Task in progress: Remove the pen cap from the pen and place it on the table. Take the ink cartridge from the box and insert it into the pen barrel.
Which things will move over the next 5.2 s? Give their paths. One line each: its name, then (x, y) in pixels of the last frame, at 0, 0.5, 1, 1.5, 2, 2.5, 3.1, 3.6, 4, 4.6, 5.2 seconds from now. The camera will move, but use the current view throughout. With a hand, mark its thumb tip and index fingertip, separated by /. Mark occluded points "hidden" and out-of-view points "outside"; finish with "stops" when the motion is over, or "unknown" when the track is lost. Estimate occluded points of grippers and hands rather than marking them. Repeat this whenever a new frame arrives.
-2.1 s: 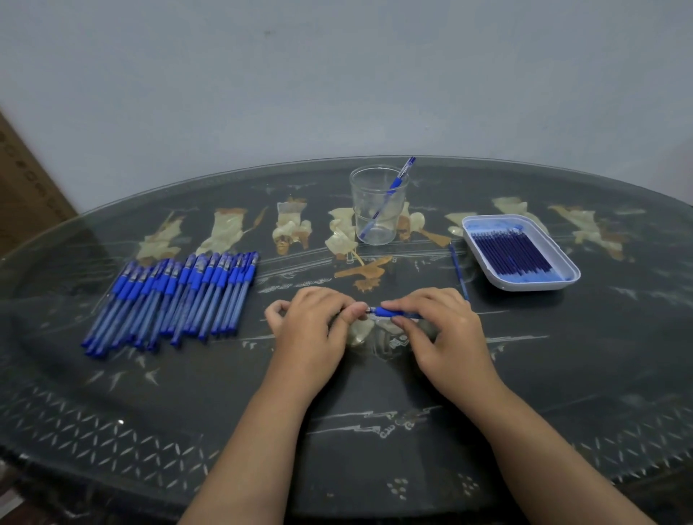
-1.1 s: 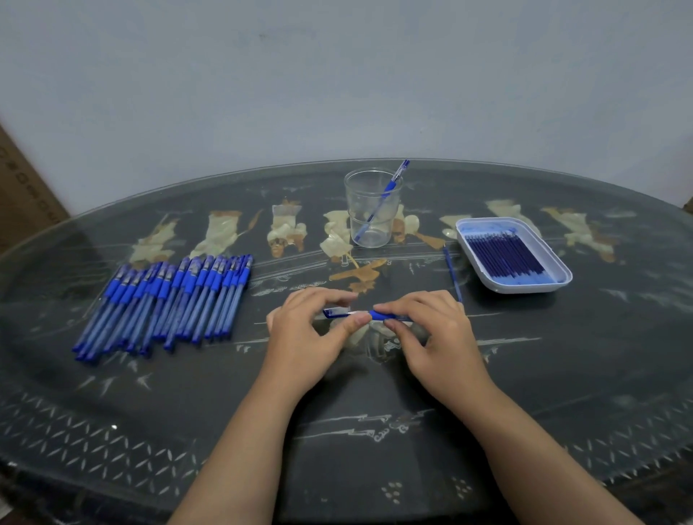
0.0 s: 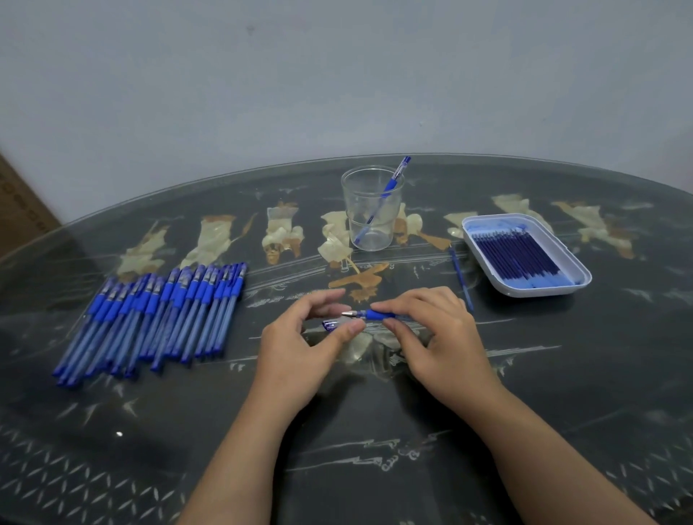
blue pen barrel: (390, 316) (392, 316) (396, 316) (399, 311) (377, 313) (383, 315) (385, 318) (357, 300) stops
silver pen tip cone: (350, 314) (338, 308) (328, 320) (318, 331) hidden hidden hidden hidden hidden hidden hidden
pale used ink cartridge: hidden (352, 312) (355, 313) (358, 303) (385, 258) (418, 259) (426, 264) (469, 235) (458, 291) (465, 293) (479, 298)
left hand: (358, 326)/(348, 298) (338, 311)/(340, 313) (326, 341)/(325, 333) (338, 337)/(316, 323) (381, 342)/(364, 310) (379, 339)/(383, 314) (374, 342)/(385, 316) (353, 326)/(358, 301) stops
right hand: (387, 322)/(374, 309) (391, 323)/(377, 309) (393, 324)/(379, 308) (396, 318)/(383, 301) (378, 301)/(383, 283) (406, 280)/(408, 256) (422, 270)/(426, 243) (489, 202)/(490, 174) (449, 257)/(442, 251) (455, 258)/(441, 253) (465, 250)/(441, 243)

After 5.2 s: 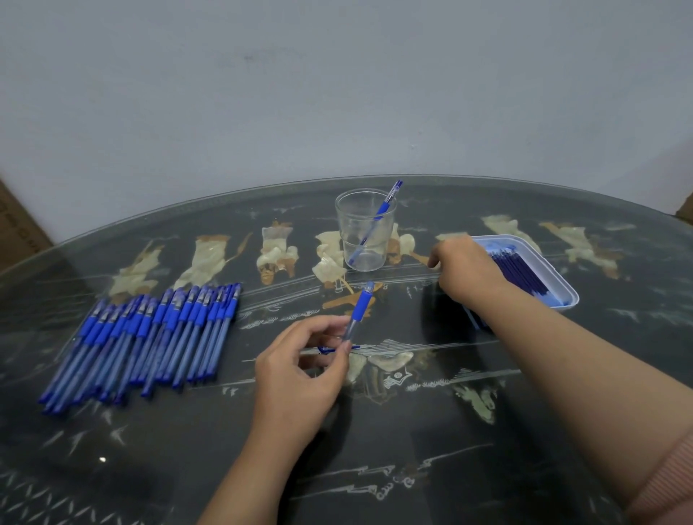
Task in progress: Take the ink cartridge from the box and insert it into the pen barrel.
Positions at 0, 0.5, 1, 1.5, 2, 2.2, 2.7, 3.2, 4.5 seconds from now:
blue pen barrel: (352, 324) (351, 325) (346, 320) (346, 320) (344, 321) (342, 320) (356, 331) (361, 337) (365, 340)
pale used ink cartridge: (471, 317) (472, 309) (473, 300) stops
dark blue ink cartridge: hidden hidden hidden hidden (469, 242) (426, 271) (434, 253) (436, 260) (441, 251)
right hand: (456, 270)/(433, 263) (464, 273)/(446, 262) (503, 290)/(485, 282) (503, 296)/(482, 293) (479, 268)/(470, 257) (424, 292)/(418, 278) (415, 268)/(419, 252) (421, 274)/(422, 255) (428, 270)/(433, 256)

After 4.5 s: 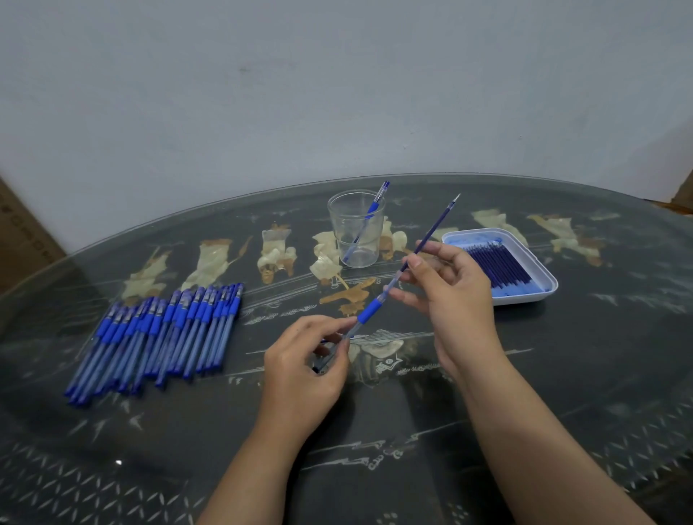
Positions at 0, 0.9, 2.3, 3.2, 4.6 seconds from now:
blue pen barrel: (355, 328) (305, 307) stops
silver pen tip cone: hidden (341, 306) (321, 284) (321, 281) (321, 272)
dark blue ink cartridge: (421, 245) (312, 264) hidden hidden hidden
left hand: (344, 343)/(353, 318) (302, 326)/(302, 305) (295, 330)/(302, 311) (300, 329)/(305, 312) (300, 331)/(306, 301)
right hand: (410, 262)/(415, 249) (345, 311)/(339, 303) (323, 287)/(317, 276) (313, 282)/(329, 272) (329, 277)/(327, 266)

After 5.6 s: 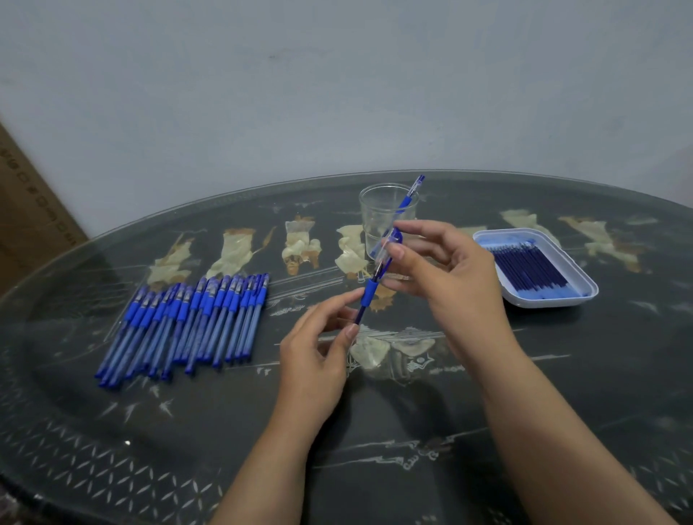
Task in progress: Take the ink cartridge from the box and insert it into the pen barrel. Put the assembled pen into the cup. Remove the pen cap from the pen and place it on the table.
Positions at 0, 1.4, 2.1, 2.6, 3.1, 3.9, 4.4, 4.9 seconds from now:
blue pen barrel: (363, 308) (363, 308) (431, 165) (396, 217) stops
clear and blue pen cap: (389, 251) (380, 268) (470, 126) (414, 183) stops
blue pen barrel: (256, 317) (256, 317) (256, 317) (256, 317) (256, 317) (256, 317) (254, 318) (277, 307)
left hand: (352, 332)/(363, 295) (353, 330)/(361, 294) (345, 337)/(344, 312) (346, 334)/(345, 312) (344, 332)/(343, 309) (226, 349)/(210, 314) (227, 348)/(213, 314) (219, 343)/(201, 310)
right hand: (391, 251)/(394, 231) (382, 272)/(384, 257) (471, 133)/(483, 115) (423, 183)/(426, 173) (423, 190)/(431, 175) (254, 302)/(262, 302) (260, 308)/(260, 316) (278, 296)/(280, 292)

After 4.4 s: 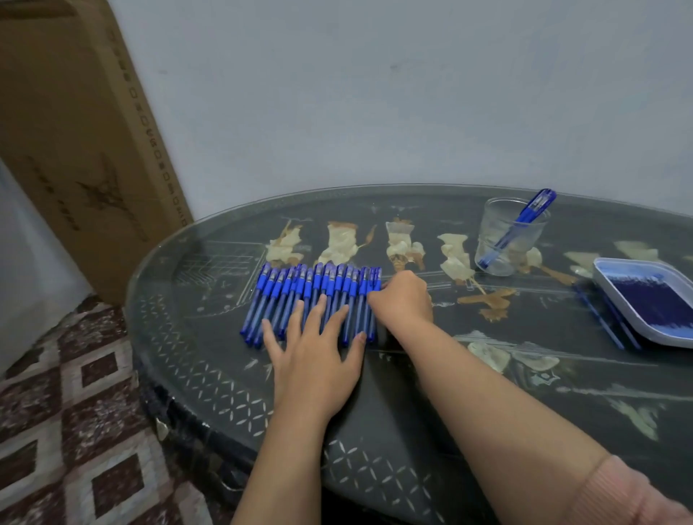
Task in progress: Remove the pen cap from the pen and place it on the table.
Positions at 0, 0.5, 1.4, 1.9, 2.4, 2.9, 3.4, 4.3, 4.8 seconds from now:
blue pen barrel: (375, 306) (395, 299) (564, 352) (564, 354) (563, 353) (567, 355) (569, 353) (573, 353) (565, 353)
clear and blue pen cap: (377, 278) (388, 271) (520, 346) (523, 347) (527, 347) (533, 348) (541, 345) (553, 345) (556, 344)
left hand: (362, 328)/(344, 296) (356, 323)/(336, 290) (513, 353)/(518, 336) (503, 353)/(511, 342) (516, 358)/(522, 341) (523, 353)/(531, 349) (513, 339)/(522, 346) (518, 339)/(536, 346) (513, 335)/(530, 342)
right hand: (377, 298)/(377, 305) (396, 290)/(395, 286) (564, 357)/(538, 342) (547, 359)/(534, 342) (549, 358)/(535, 339) (551, 358)/(541, 345) (557, 356)/(548, 347) stops

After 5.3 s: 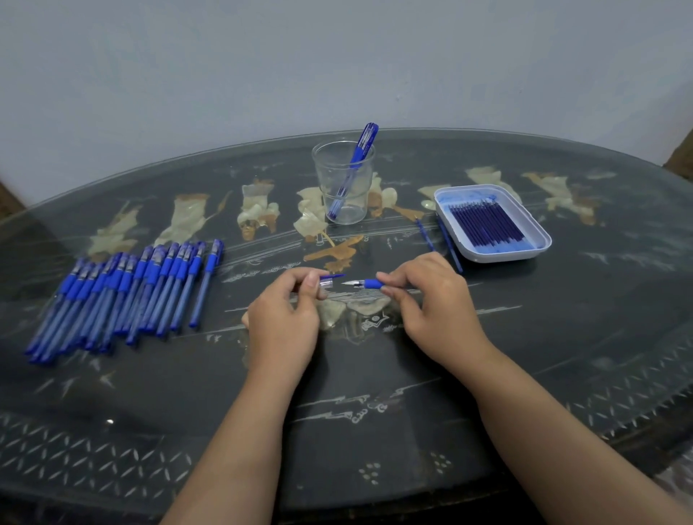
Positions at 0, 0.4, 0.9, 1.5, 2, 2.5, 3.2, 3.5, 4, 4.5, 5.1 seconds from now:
blue pen barrel: (390, 285) (394, 281) (390, 284) (387, 284) (385, 284) (387, 283) (385, 284) (385, 285) (388, 284) (387, 282) (386, 265)
silver pen tip cone: (354, 284) (357, 280) (351, 284) (344, 282) (340, 282) (339, 280) (334, 281) (322, 276) (308, 264) (310, 295) hidden
left hand: (313, 271)/(329, 276) (314, 293)/(321, 285) (341, 293)/(339, 271) (344, 277)/(342, 271) (342, 279)/(341, 282) (347, 282)/(337, 271) (334, 282)/(339, 271) (325, 269)/(329, 288) (307, 271)/(303, 267) (317, 293)/(310, 285) (342, 288)/(321, 263)
right hand: (388, 288)/(388, 289) (387, 290)/(384, 283) (381, 290)/(376, 283) (372, 288)/(366, 282) (371, 287)/(365, 280) (371, 286)/(365, 281) (371, 287)/(364, 282) (371, 289)/(363, 282) (374, 289)/(367, 282) (373, 289)/(367, 280) (375, 266)/(373, 257)

